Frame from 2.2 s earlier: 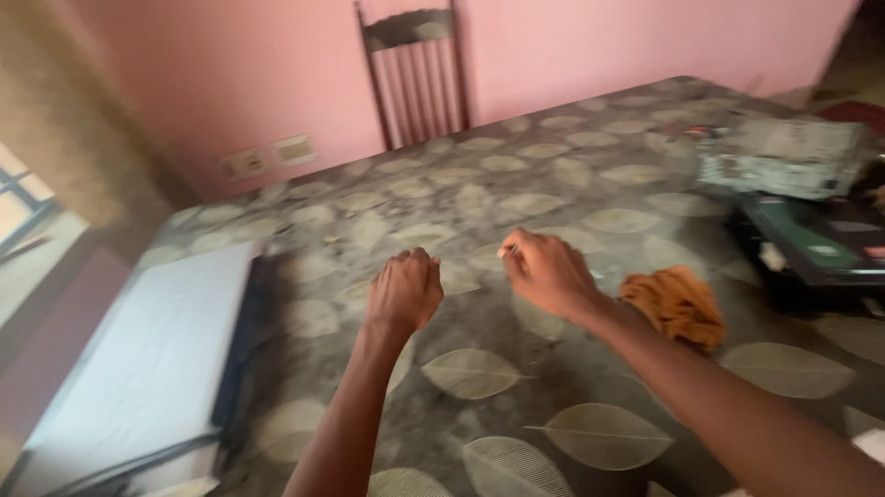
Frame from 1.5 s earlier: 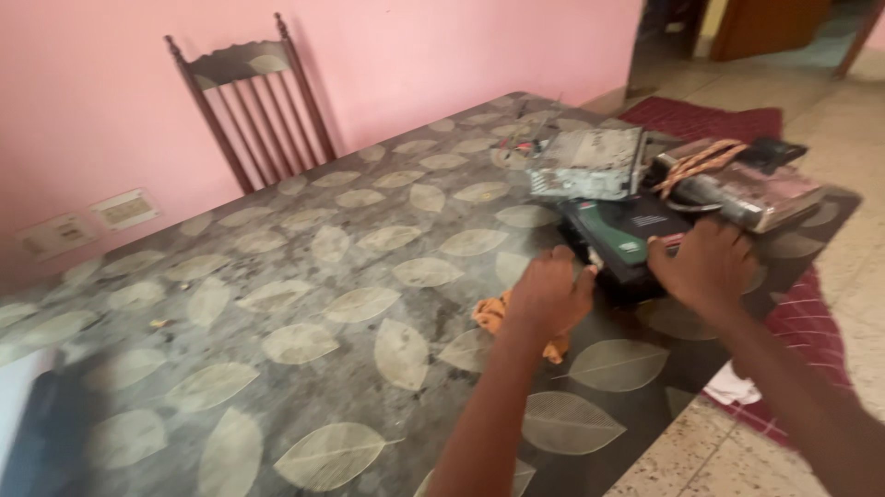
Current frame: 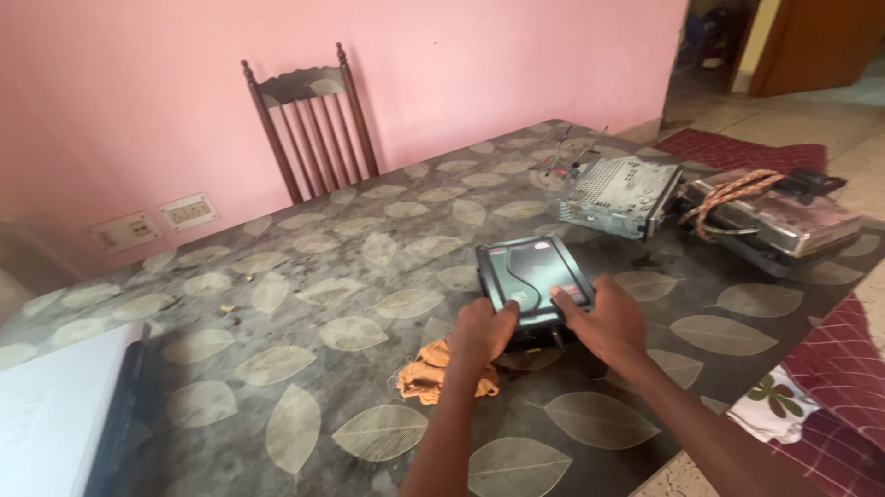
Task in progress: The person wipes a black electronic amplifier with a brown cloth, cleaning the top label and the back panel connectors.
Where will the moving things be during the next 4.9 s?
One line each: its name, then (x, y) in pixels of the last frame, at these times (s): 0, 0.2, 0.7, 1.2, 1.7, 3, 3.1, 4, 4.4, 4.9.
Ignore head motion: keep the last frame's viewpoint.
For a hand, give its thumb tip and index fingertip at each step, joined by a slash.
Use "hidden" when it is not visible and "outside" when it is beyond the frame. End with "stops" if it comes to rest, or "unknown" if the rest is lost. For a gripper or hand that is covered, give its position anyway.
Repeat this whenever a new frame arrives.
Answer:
black amplifier with green label: (534, 283) (471, 291) (334, 352) (310, 365) (310, 365) (338, 377) (334, 392) (343, 380) (336, 385) (343, 391)
orange-brown cloth: (440, 373) (381, 393) (238, 496) outside (316, 416) (349, 410) (347, 430) (338, 437) (356, 427) (351, 464)
left hand: (514, 302)/(494, 316) (451, 307)/(430, 322) (319, 374)/(301, 401) (233, 440)/(221, 484) (261, 338)/(299, 368) (300, 431)/(321, 456) (298, 431)/(317, 456) (310, 435)/(333, 462) (303, 435)/(328, 455) (309, 435)/(322, 456)
right hand: (550, 294)/(586, 305) (488, 297)/(528, 299) (359, 352)/(404, 333) (376, 349)/(402, 336) (311, 411)/(304, 380) (328, 465)/(308, 444) (344, 435)/(325, 418) (341, 441)/(322, 420) (359, 422)/(344, 404) (343, 451)/(329, 438)

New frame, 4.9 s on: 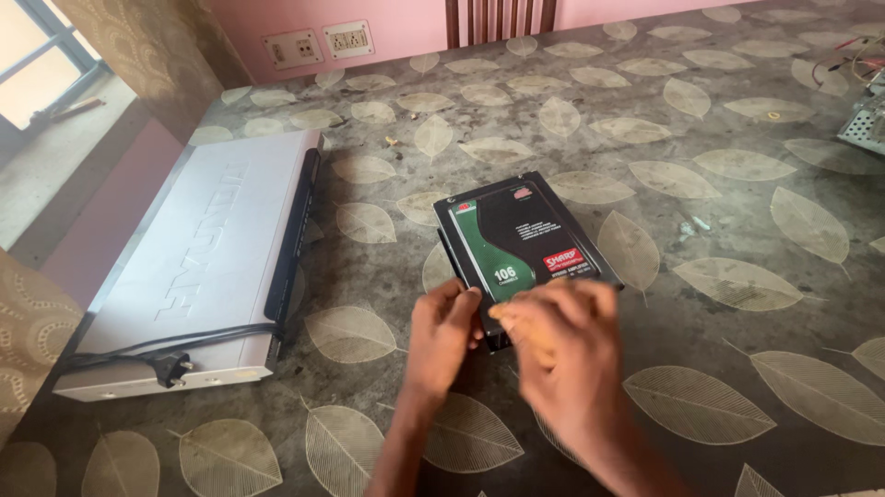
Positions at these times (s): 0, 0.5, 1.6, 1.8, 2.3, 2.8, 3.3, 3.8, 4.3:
orange-brown cloth: (530, 331) (513, 330) (531, 331) (571, 310) (549, 315) (539, 323) (552, 313) (595, 314) (600, 316)
left hand: (473, 289)/(481, 313) (468, 286)/(472, 316) (466, 283)/(473, 313) (465, 284)/(475, 312) (483, 285)/(486, 305) (490, 288)/(479, 316) stops
right hand: (519, 316)/(513, 299) (496, 321)/(495, 301) (518, 316)/(528, 303) (550, 295)/(566, 280) (540, 320)/(559, 275) (525, 315)/(523, 294) (537, 307)/(536, 287) (594, 275)/(598, 261) (590, 282)/(598, 267)

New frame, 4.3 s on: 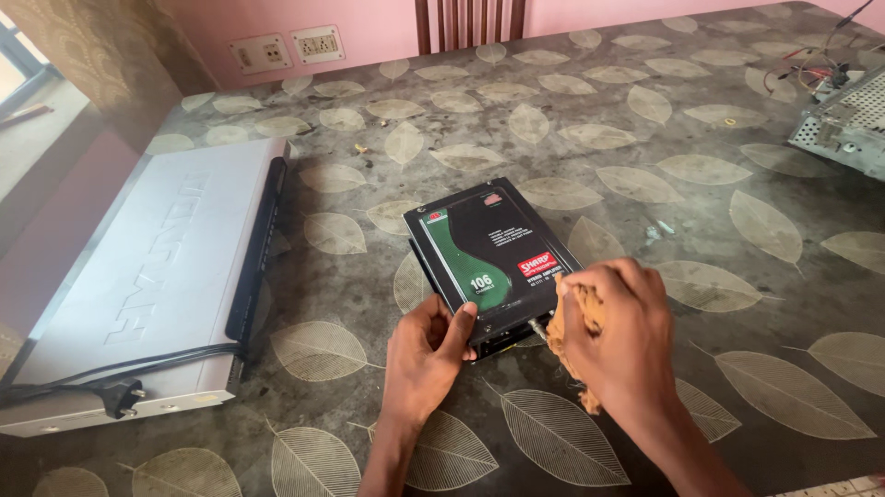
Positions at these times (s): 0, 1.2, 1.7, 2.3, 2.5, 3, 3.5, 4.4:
orange-brown cloth: (575, 331) (568, 333) (545, 322) (592, 328) (536, 336) (531, 371) (533, 359) (561, 336)
right hand: (565, 297)/(572, 282) (578, 280)/(573, 265) (540, 320)/(530, 290) (577, 280)/(595, 253) (515, 329)/(521, 303) (508, 328)/(523, 298) (523, 313)/(534, 293) (558, 296)/(578, 282)

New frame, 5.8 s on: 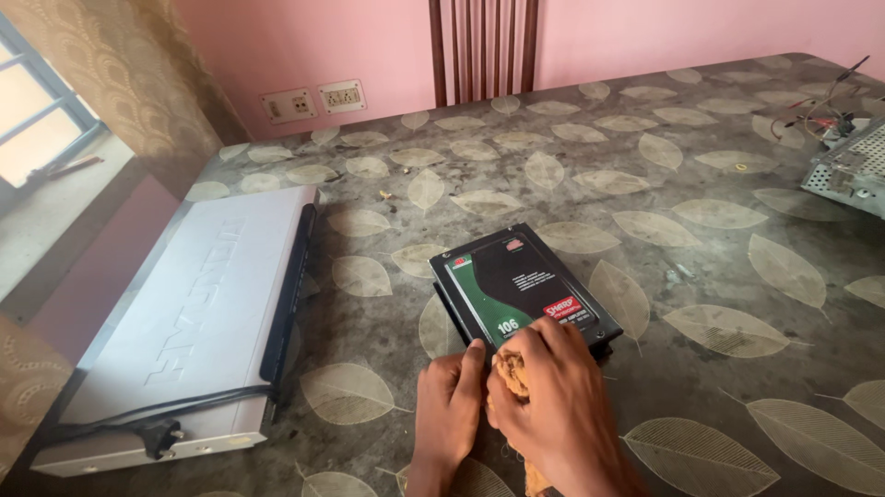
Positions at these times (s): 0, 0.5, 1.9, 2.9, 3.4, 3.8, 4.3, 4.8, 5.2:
black amplifier with green label: (520, 304) (517, 303) (537, 306) (550, 305) (550, 314) (543, 333) (542, 333) (547, 322) (537, 290)
orange-brown cloth: (517, 384) (605, 409) (611, 439) (602, 386) (602, 395) (609, 431) (626, 444) (566, 399) (530, 367)
left hand: (476, 340)/(481, 391) (485, 332)/(494, 387) (511, 330)/(510, 364) (474, 313)/(486, 354) (544, 369)/(512, 282) (538, 418)/(534, 335) (528, 424)/(525, 336) (547, 375)/(490, 308) (540, 339)/(467, 256)
right hand: (496, 377)/(515, 360) (603, 364)/(617, 343) (610, 406)/(618, 376) (592, 331)/(593, 303) (589, 343)/(594, 317) (600, 404)/(602, 374) (618, 402)/(633, 381) (559, 399)/(550, 356) (542, 394)/(529, 312)

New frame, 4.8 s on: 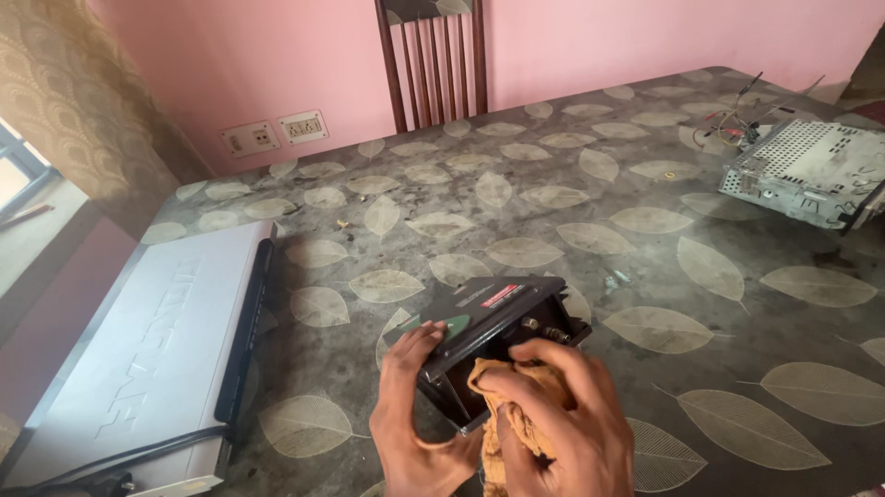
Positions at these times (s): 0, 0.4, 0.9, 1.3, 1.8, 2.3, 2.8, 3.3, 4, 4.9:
black amplifier with green label: (491, 342) (480, 312) (475, 314) (476, 308) (481, 302) (476, 303) (476, 302) (476, 305) (476, 310) (479, 312)
orange-brown cloth: (514, 414) (481, 386) (472, 384) (470, 369) (457, 388) (474, 355) (444, 393) (453, 398) (492, 393) (464, 386)
left hand: (495, 393)/(436, 334) (487, 359)/(411, 285) (474, 340)/(429, 284) (481, 332)/(427, 291) (474, 328)/(426, 289) (476, 324)/(420, 296) (471, 323)/(421, 290) (466, 327)/(418, 293) (482, 346)/(422, 298) (479, 343)/(424, 297)
right hand: (509, 415)/(497, 375) (495, 411)/(476, 334) (475, 392)/(477, 320) (476, 356)/(479, 302) (455, 368)/(449, 317) (483, 330)/(477, 281) (462, 366)/(447, 309) (469, 368)/(444, 323) (501, 368)/(468, 325) (470, 364)/(456, 322)

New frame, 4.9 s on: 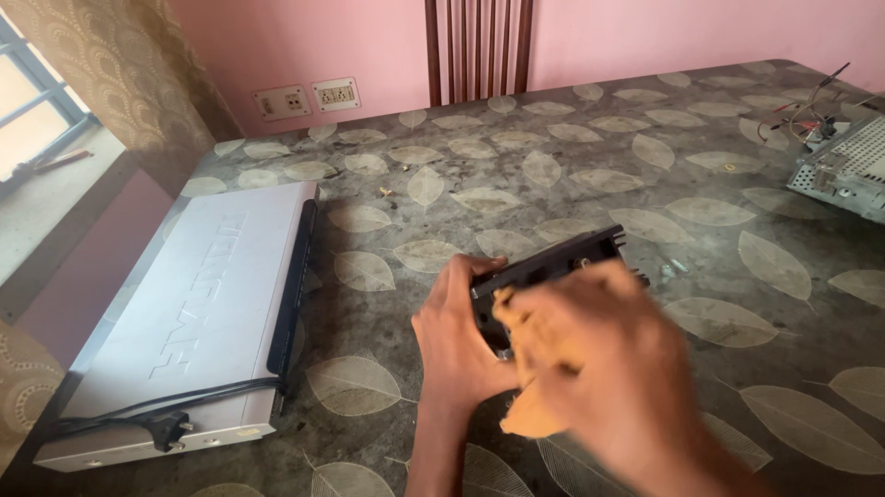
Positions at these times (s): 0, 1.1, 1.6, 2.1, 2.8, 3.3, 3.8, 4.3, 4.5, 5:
black amplifier with green label: (550, 290) (551, 274) (558, 276) (553, 275) (541, 273) (510, 250) (503, 226) (489, 219) (488, 220) (497, 225)
orange-brown cloth: (536, 362) (551, 333) (537, 354) (552, 329) (639, 320) (589, 285) (552, 266) (542, 257) (537, 264) (630, 205)
left hand: (548, 321)/(493, 271) (551, 309)/(493, 261) (553, 297)/(492, 264) (550, 294)/(489, 264) (568, 304)/(494, 257) (545, 282)/(473, 246) (520, 269)/(474, 186) (508, 264)/(473, 212) (498, 268)/(471, 212) (508, 268)/(473, 210)
right hand: (540, 341)/(533, 296) (551, 296)/(553, 261) (542, 317)/(538, 284) (555, 291)/(560, 265) (632, 275)/(634, 239) (579, 248)/(590, 218) (571, 241)/(568, 192) (567, 232)/(531, 190) (567, 228)/(554, 195) (633, 135)/(634, 113)

